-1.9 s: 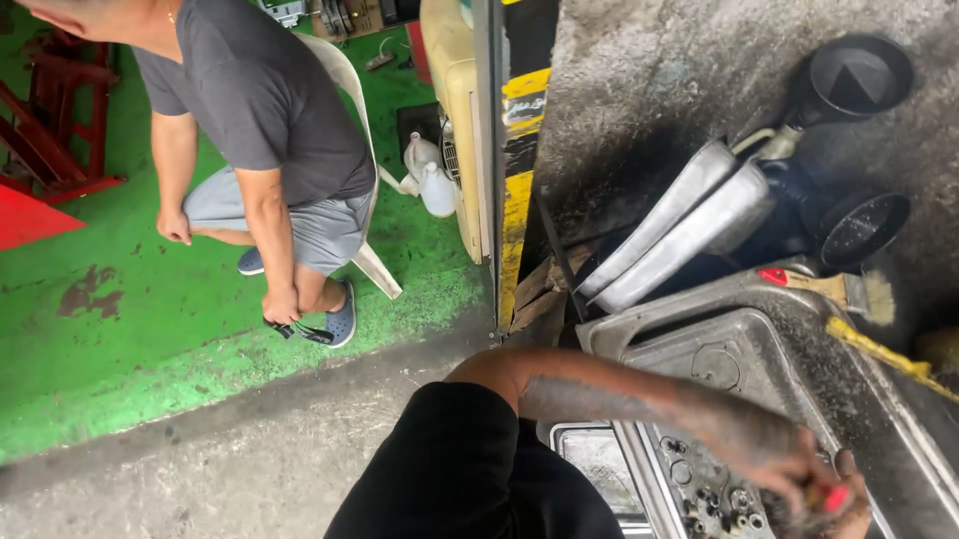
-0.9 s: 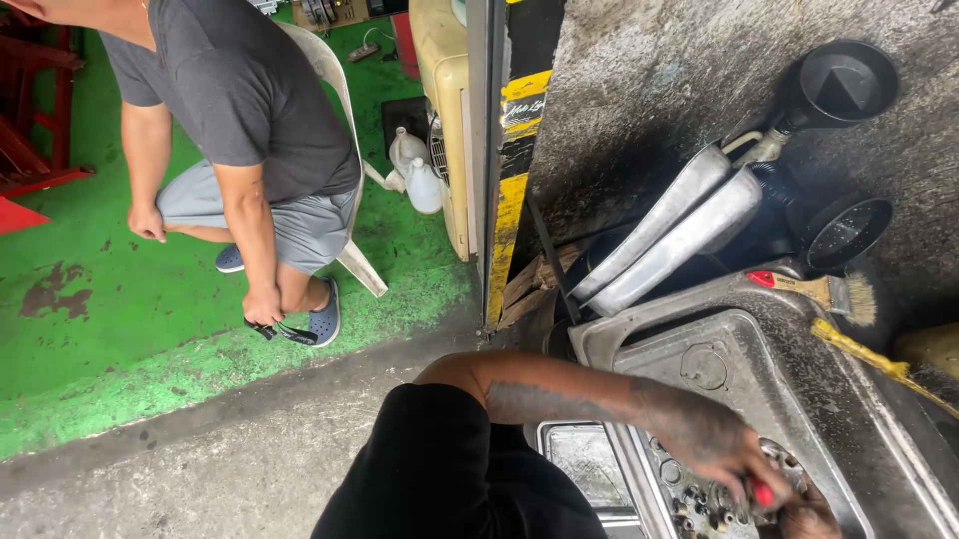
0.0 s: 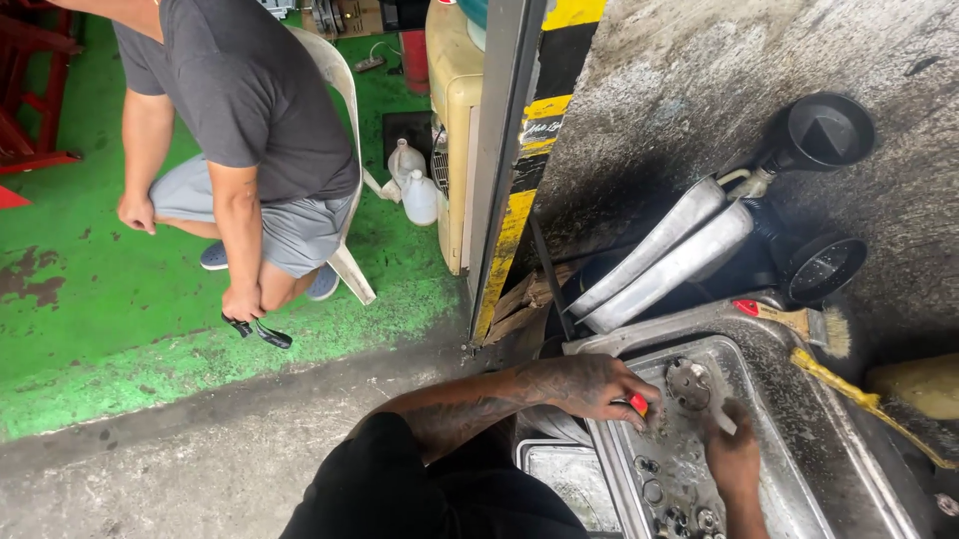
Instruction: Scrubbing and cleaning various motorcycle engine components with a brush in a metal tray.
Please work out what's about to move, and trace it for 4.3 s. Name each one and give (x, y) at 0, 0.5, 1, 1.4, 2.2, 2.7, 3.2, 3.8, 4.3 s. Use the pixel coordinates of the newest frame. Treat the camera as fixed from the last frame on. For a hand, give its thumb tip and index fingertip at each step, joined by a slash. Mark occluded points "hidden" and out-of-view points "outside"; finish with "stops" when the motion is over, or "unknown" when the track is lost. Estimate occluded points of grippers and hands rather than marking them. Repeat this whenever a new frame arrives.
paintbrush with yellow and red handle: (641, 409) (731, 447) (752, 506) (725, 531) (746, 531) outside (763, 527) (708, 387) (745, 487)
round metal washer: hidden hidden hidden outside (745, 507) (765, 527) (777, 519) (707, 397) (707, 397)
bunch of small washers and nuts: hidden hidden (663, 475) (663, 475) (663, 475) (663, 475) (663, 475) (663, 475) (668, 523)
left hand: (640, 426)/(651, 422) (723, 453)/(727, 458) (738, 512)/(752, 517) (713, 528)/(715, 527) (757, 519)/(764, 536) (788, 533)/outside (768, 501)/(786, 528) (703, 394)/(715, 398) (731, 490)/(734, 490)
right hand: (705, 410)/(723, 403) outside outside outside (800, 528)/(754, 496) (797, 528)/(779, 526) (812, 507)/(761, 469) (736, 409)/(724, 407) (656, 526)/(644, 506)

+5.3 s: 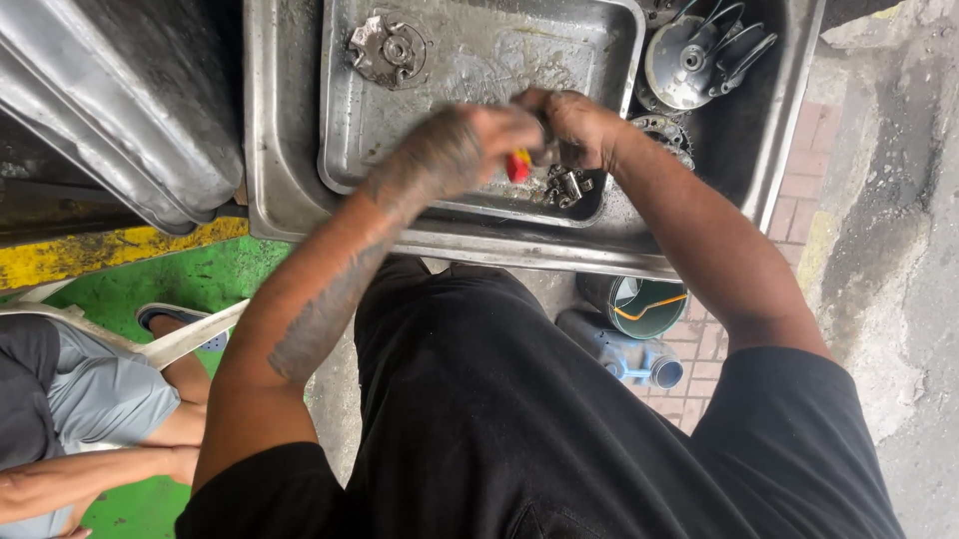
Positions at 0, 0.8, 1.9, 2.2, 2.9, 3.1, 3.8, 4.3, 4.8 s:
paintbrush with yellow and red handle: (521, 153) (496, 118) (490, 127) (482, 121) (308, 149) (274, 180) (502, 100) (527, 127) (477, 162)
bunch of small washers and nuts: (542, 132) (524, 98) (518, 105) (510, 95) (399, 66) (357, 45) hidden hidden hidden
large hex nut: (460, 177) (460, 177) (460, 177) (460, 177) (460, 177) (460, 177) (523, 133) (559, 104) (484, 103)
left hand: (503, 143)/(527, 158) (503, 115)/(516, 126) (492, 121)/(502, 122) (463, 111)/(501, 106) (317, 160)/(322, 149) (278, 180)/(289, 176) (501, 113)/(507, 109) (531, 137)/(545, 140) (470, 148)/(484, 146)
right hand: (528, 95)/(500, 110) (536, 56)/(502, 75) (517, 58)/(493, 83) (522, 54)/(490, 83) (414, 66)/(400, 74) (394, 12)/(377, 6) (526, 146)/(513, 141) (580, 65)/(542, 92) (505, 98)/(476, 96)

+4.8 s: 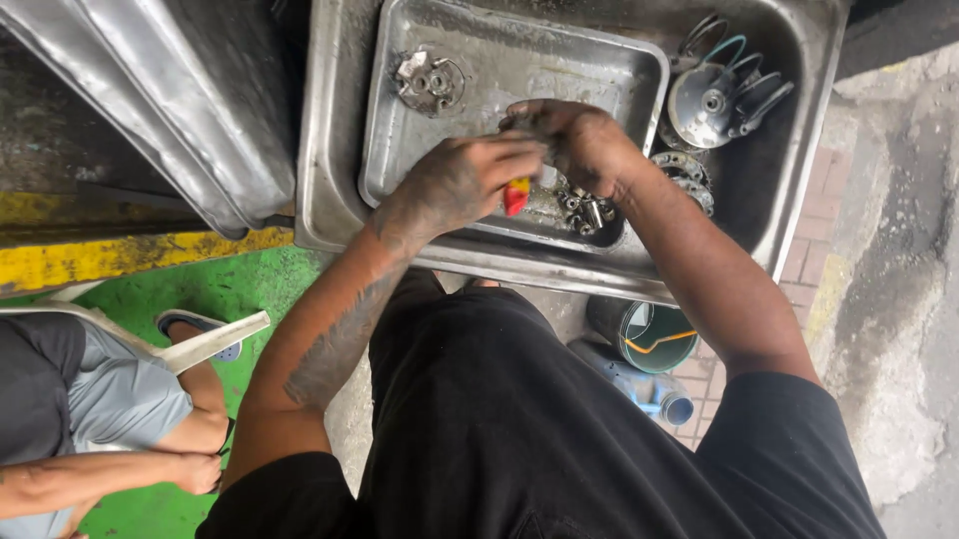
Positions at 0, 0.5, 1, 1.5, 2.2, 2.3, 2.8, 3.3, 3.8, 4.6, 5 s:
paintbrush with yellow and red handle: (520, 180) (360, 158) (550, 123) (547, 142) (555, 171) (520, 136) (551, 161) (529, 137) (477, 161) (474, 141) (558, 153)
large hex nut: (527, 126) (432, 76) stops
bunch of small slider clips: hidden hidden (564, 172) (568, 156) (556, 123) (561, 134) (560, 119) (560, 122) (522, 136) (431, 54) (431, 54)
left hand: (514, 166)/(529, 165) (373, 164)/(373, 157) (541, 131)/(545, 126) (546, 165)/(550, 147) (550, 159)/(565, 152) (525, 143)/(543, 131) (543, 153)/(563, 142) (519, 139)/(545, 135) (473, 160)/(491, 158) (476, 148)/(483, 147) (558, 172)/(562, 173)
right hand: (547, 122)/(519, 119) (491, 91)/(492, 73) (571, 201)/(560, 194) (580, 169)/(575, 177) (580, 92)/(556, 92) (573, 100)/(550, 104) (587, 80)/(552, 87) (597, 85)/(543, 94) (524, 98)/(499, 103) (607, 222)/(559, 185) (610, 208)/(559, 206)

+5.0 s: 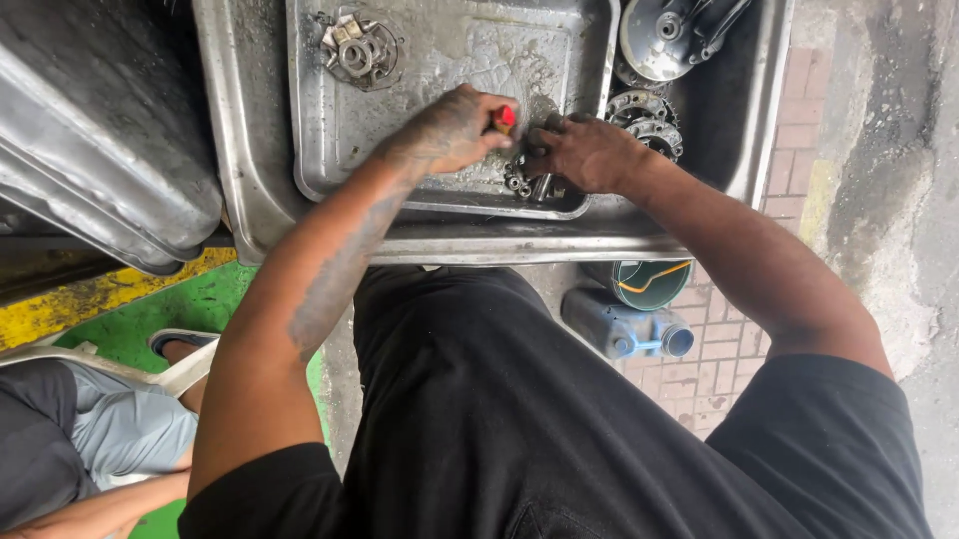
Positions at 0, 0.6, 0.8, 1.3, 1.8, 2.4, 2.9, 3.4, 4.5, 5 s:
paintbrush with yellow and red handle: (505, 123) (482, 109) (515, 144) (457, 117) (442, 117) (480, 147) (476, 128) (459, 119) (432, 109) (450, 122)
cylindrical steel bushing: (542, 186) (545, 157) (563, 126) (514, 101) (530, 102) (543, 97) (590, 83) (579, 91) (688, 92) (626, 95)
left hand: (509, 143)/(513, 145) (489, 129)/(495, 122) (515, 145)/(530, 136) (475, 125)/(485, 121) (469, 127)/(477, 122) (483, 158)/(496, 134) (478, 120)/(498, 126) (489, 124)/(493, 122) (460, 117)/(456, 113) (474, 126)/(473, 120)
right hand: (573, 170)/(519, 177) (539, 167)/(522, 165) (549, 94)/(530, 97) (543, 59)/(503, 60) (527, 65)/(509, 55) (524, 61)/(508, 74) (537, 33)/(517, 83) (533, 39)/(497, 56) (556, 19)/(552, 81) (525, 29)/(512, 103)

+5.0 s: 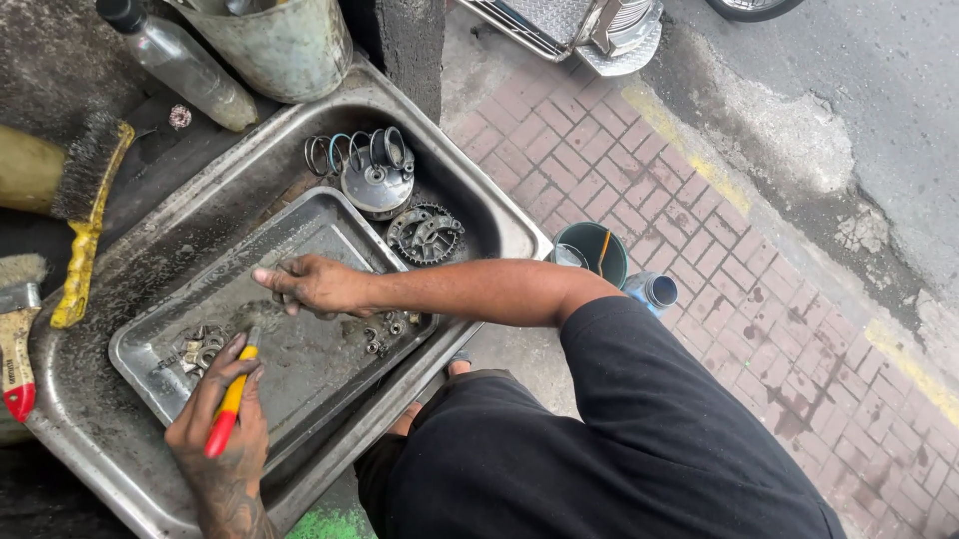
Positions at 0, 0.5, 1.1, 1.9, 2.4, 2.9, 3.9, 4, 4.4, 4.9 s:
paintbrush with yellow and red handle: (240, 377) (222, 376) (173, 450) (301, 288) (310, 294) (280, 315) (303, 356) (331, 353) (301, 352) (335, 347)
cylindrical steel bushing: (288, 293) (323, 278) (263, 299) (207, 325) (172, 342) stops
handful of roller weights: hidden hidden (332, 354) (353, 322) (387, 307) (376, 283) (314, 302) (309, 308) (328, 308) (318, 303)
left hand: (261, 362)/(257, 361) (251, 359)/(242, 358) (192, 445)/(181, 440) (304, 301)/(302, 297) (317, 297)/(314, 292) (303, 324)/(304, 318) (303, 367)/(314, 347) (319, 365)/(331, 343) (307, 370)/(313, 343) (327, 369)/(335, 341)
right hand: (253, 273)/(296, 310) (264, 275)/(280, 288) (198, 330)/(231, 327) (404, 308)/(383, 316) (407, 317)/(403, 331) (394, 301)/(387, 301) (284, 305)/(313, 323) (282, 305)/(309, 326) (292, 302)/(300, 325) (293, 305)/(299, 328)

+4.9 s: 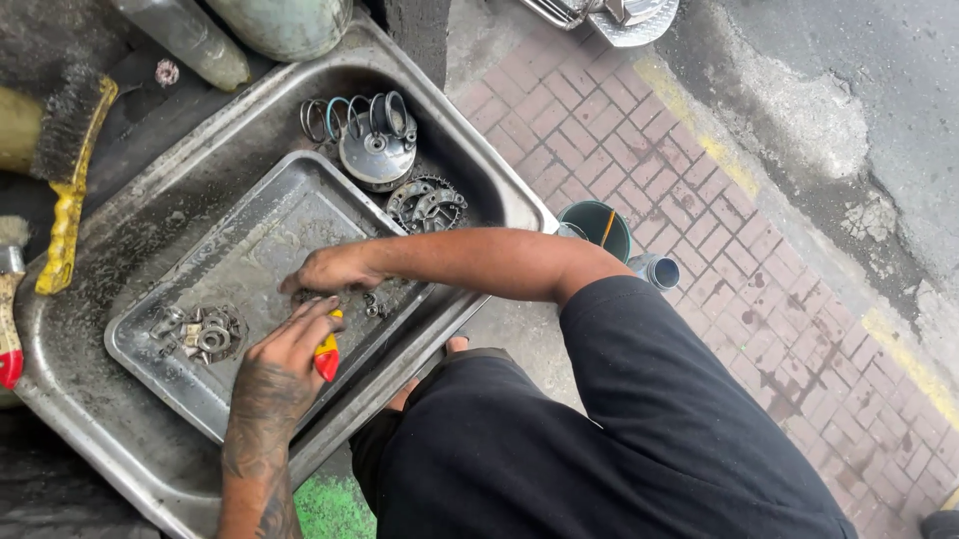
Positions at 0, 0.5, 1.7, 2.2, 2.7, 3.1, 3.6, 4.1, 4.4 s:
paintbrush with yellow and red handle: (330, 332) (282, 336) (274, 349) (285, 339) (230, 347) (259, 372) (166, 512) (293, 279) (305, 259)
handful of roller weights: (312, 289) (318, 283) (311, 295) (298, 288) (292, 279) (278, 306) (177, 306) (149, 337) (149, 337)
left hand: (322, 354)/(330, 327) (279, 352)/(301, 317) (273, 348)/(278, 328) (284, 337)/(290, 328) (239, 352)/(245, 339) (254, 371)/(254, 360) (191, 497)/(176, 499) (300, 286)/(299, 281) (324, 268)/(315, 272)
right hand: (287, 288)/(294, 311) (287, 277)/(296, 296) (262, 281)/(272, 298) (263, 279)/(270, 298) (267, 274)/(262, 289) (240, 308)/(237, 322) (159, 327)/(176, 322) (409, 292)/(375, 310) (410, 315)/(401, 291)

